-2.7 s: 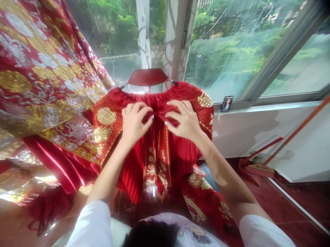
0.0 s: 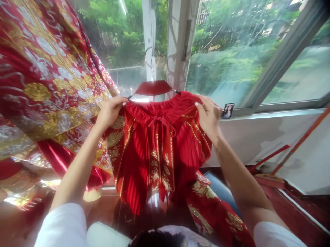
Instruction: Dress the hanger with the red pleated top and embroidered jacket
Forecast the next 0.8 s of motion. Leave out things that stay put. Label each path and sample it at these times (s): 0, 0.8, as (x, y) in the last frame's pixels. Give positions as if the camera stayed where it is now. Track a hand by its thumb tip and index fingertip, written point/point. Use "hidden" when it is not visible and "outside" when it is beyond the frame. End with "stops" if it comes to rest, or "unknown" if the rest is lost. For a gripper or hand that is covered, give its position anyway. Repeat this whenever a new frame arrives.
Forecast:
red pleated top with drawstring: (160, 150) (162, 130)
left hand: (124, 103)/(129, 102) (174, 177)/(176, 175)
right hand: (199, 101)/(194, 96) (195, 174)/(209, 162)

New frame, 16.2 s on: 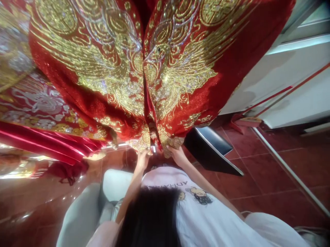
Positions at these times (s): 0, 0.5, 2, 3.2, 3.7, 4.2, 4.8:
left hand: (151, 148)/(147, 147) (151, 144)/(149, 147) (156, 147)/(154, 146) (155, 143)/(152, 146) (151, 143)/(149, 145) (153, 144)/(150, 147) (155, 151)/(154, 150)
right hand: (166, 147)/(167, 143) (161, 147)/(164, 142) (158, 144)/(162, 141) (151, 137)/(151, 142) (148, 141)/(152, 146) (148, 142)/(150, 148) (158, 151)/(158, 145)

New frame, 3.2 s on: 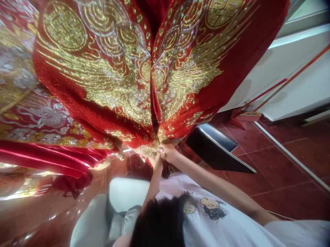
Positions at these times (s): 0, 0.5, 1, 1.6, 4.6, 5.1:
red jacket with gold embroidery: (154, 82) (153, 85) (149, 86) (146, 83) hidden (176, 110)
left hand: (161, 148)/(158, 150) (157, 148)/(155, 150) (159, 149)/(157, 152) (163, 156)/(161, 155) unknown
right hand: (156, 141)/(157, 147) (154, 147)/(158, 151) (154, 147)/(157, 153) (166, 156)/(165, 150) unknown

